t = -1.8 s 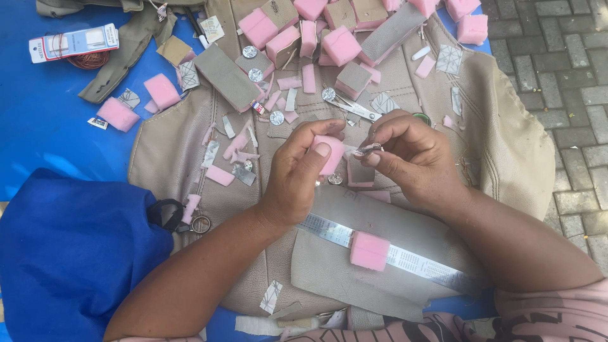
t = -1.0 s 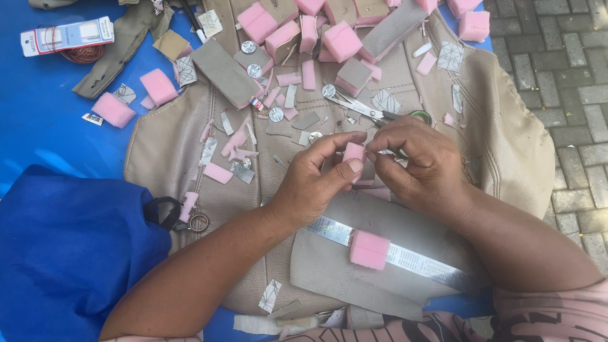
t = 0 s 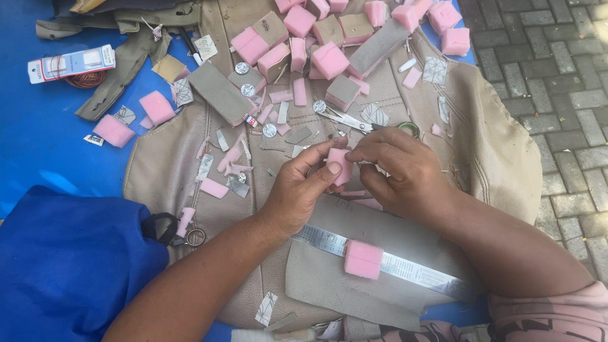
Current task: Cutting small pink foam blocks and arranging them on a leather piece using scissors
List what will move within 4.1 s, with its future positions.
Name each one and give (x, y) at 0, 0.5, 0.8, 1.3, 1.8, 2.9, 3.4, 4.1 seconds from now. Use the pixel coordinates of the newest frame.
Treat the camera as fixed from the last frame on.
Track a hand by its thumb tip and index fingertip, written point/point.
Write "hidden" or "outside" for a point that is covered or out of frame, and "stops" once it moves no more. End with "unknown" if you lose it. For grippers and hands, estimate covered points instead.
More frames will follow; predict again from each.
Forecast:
pink foam block: (339, 165) (336, 164) (335, 161) (333, 158) (331, 159) (331, 156) (328, 156) (320, 154)
small crumpled glue tube: (380, 161) (387, 160) (391, 160) (353, 143) (347, 130) (350, 138) (351, 141) (345, 160)
left hand: (338, 165)/(344, 143) (336, 164)/(341, 139) (329, 158)/(337, 137) (332, 159)/(336, 138) (327, 160)/(334, 139) (330, 158)/(334, 137) (325, 163)/(332, 134) (322, 161)/(326, 130)
right hand: (361, 153)/(348, 155) (352, 158)/(349, 155) (367, 143)/(358, 141) (357, 153)/(352, 126) (349, 137)/(344, 116) (354, 138)/(351, 127) (355, 142)/(350, 129) (343, 172)/(334, 144)

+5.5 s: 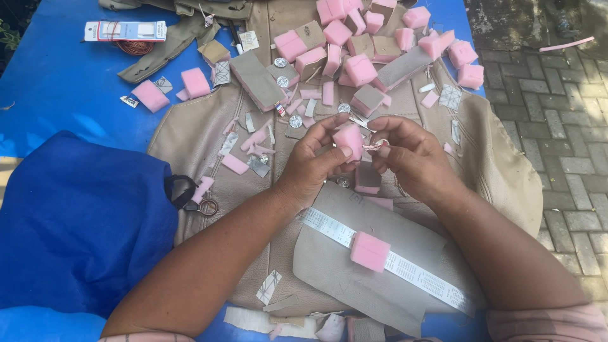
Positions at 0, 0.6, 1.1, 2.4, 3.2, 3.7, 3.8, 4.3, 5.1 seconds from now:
pink foam block: (349, 143) (343, 167) (336, 162) (336, 160) (343, 154) (344, 164) stops
small crumpled glue tube: (375, 145) (361, 151) (358, 153) (362, 157) (371, 156) (361, 176) (360, 176) (359, 172) (366, 177)
left hand: (352, 151)/(349, 119) (345, 156)/(355, 149) (351, 153)/(352, 154) (330, 151)/(348, 137) (341, 134)/(352, 131) (334, 137)/(351, 150) stops
right hand: (380, 151)/(371, 127) (364, 157)/(367, 136) (364, 163)/(358, 147) (366, 165)/(361, 150) (376, 158)/(370, 149) (360, 179)/(355, 167) (356, 177)/(352, 168) (353, 172)/(352, 164) (352, 171)/(356, 172)

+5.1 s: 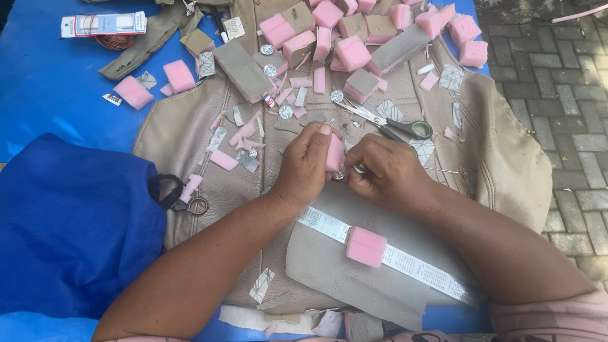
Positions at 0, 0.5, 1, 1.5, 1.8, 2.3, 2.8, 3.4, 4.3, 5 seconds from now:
pink foam block: (333, 153) (335, 156) (319, 131) (330, 140) (333, 145) (337, 149) (330, 153) (329, 152) (342, 153) (357, 157)
small crumpled glue tube: (357, 168) (365, 156) hidden hidden hidden (356, 165) hidden hidden hidden hidden
small grey leather square: hidden hidden hidden (326, 167) (334, 170) (354, 137) (344, 147) (341, 149) (349, 156) (366, 162)
left hand: (321, 128)/(340, 142) (323, 129)/(342, 142) (296, 114)/(320, 108) (305, 124)/(328, 113) (313, 127)/(334, 113) (318, 129)/(344, 117) (319, 132)/(344, 122) (316, 128)/(342, 117) (356, 159)/(337, 116) (349, 166)/(361, 135)
right hand: (342, 163)/(347, 163) (353, 153)/(354, 151) (342, 150)/(342, 150) (332, 165)/(340, 158) (330, 171)/(338, 167) (368, 145)/(373, 150) (353, 151)/(359, 162) (346, 153)/(356, 164) (355, 150)/(354, 134) (362, 132)/(358, 137)

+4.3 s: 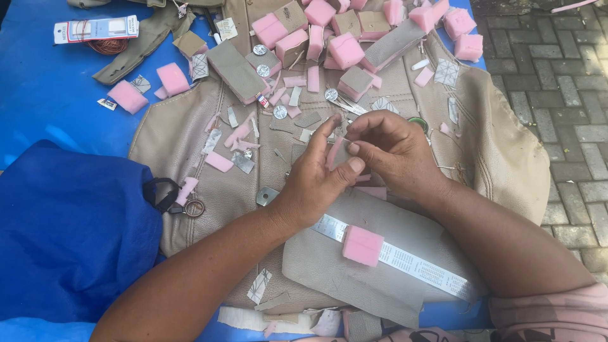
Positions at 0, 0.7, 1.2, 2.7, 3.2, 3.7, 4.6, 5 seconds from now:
pink foam block: (337, 154) (353, 157) (342, 145) (338, 144) (339, 153) (346, 150) (346, 148) (351, 136)
small grey leather square: (345, 157) (362, 162) (344, 154) (346, 149) (347, 156) (353, 158) (346, 145) (344, 139)
left hand: (351, 160)/(332, 116) (345, 166)/(356, 135) (337, 142)/(338, 134) (343, 150)/(340, 124) (338, 165)/(324, 113) (347, 165)/(337, 119) (335, 143)/(334, 125) (334, 141)/(335, 128)
right hand: (351, 150)/(349, 134) (357, 131)/(354, 137) (339, 166)/(341, 132) (355, 129)/(355, 128) (351, 142)/(350, 129) (351, 139)/(346, 138) (364, 131)/(357, 106) (351, 149)/(351, 125)

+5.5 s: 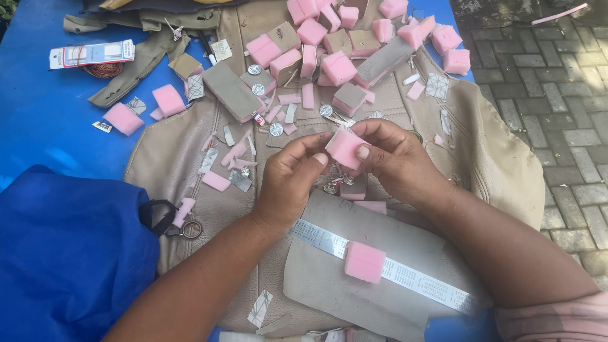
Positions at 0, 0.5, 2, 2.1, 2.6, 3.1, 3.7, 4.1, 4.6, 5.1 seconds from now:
pink foam block: (347, 148) (347, 151) (341, 153) (337, 155) (310, 143) (304, 141) (302, 139) (313, 148) (314, 151) (316, 153)
scissors with black and green handles: (345, 121) (345, 121) (345, 121) (345, 121) (374, 130) (384, 140) (342, 150) stops
left hand: (326, 156)/(333, 135) (325, 154)/(331, 147) (345, 165)/(340, 144) (337, 162)/(335, 149) (312, 144)/(307, 132) (302, 142)/(300, 123) (301, 140)/(298, 124) (314, 149)/(309, 132) (315, 154)/(311, 138) (317, 153)/(314, 138)
right hand: (355, 149)/(348, 135) (345, 169)/(355, 137) (337, 174)/(339, 153) (338, 178)/(343, 151) (408, 150)/(409, 138) (416, 171)/(425, 165) (356, 204)/(367, 186) (356, 203)/(368, 185) (351, 206)/(366, 187) (351, 208)/(367, 191)

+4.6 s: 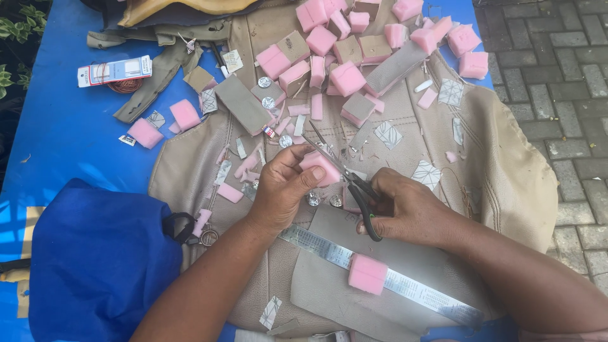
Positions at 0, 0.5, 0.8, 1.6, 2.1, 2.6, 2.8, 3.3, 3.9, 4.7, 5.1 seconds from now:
pink foam block: (320, 168) (322, 171) (320, 174) (321, 181) (322, 184) (315, 176) (315, 170) (313, 169) (313, 174) (319, 178) (322, 169)
scissors with black and green handles: (348, 177) (346, 177) (347, 179) (345, 181) (344, 181) (362, 163) (371, 166) (354, 183) (350, 182) (351, 182) (370, 158)
left hand: (321, 172)/(317, 155) (322, 172)/(320, 155) (322, 173)/(320, 159) (322, 178)/(319, 167) (324, 181)/(322, 171) (318, 181)/(321, 151) (317, 179)/(321, 158) (320, 180)/(319, 164) (324, 180)/(321, 167) (326, 188)/(326, 171) (322, 172)/(327, 154)
right hand: (355, 223)/(371, 201) (354, 224)/(372, 205) (353, 224)/(369, 206) (353, 230)/(369, 207) (352, 226)/(370, 207) (363, 208)/(379, 191) (371, 209)/(382, 193) (363, 229)/(378, 205) (360, 227)/(379, 209) (361, 218)/(379, 212) (386, 193)/(408, 170)

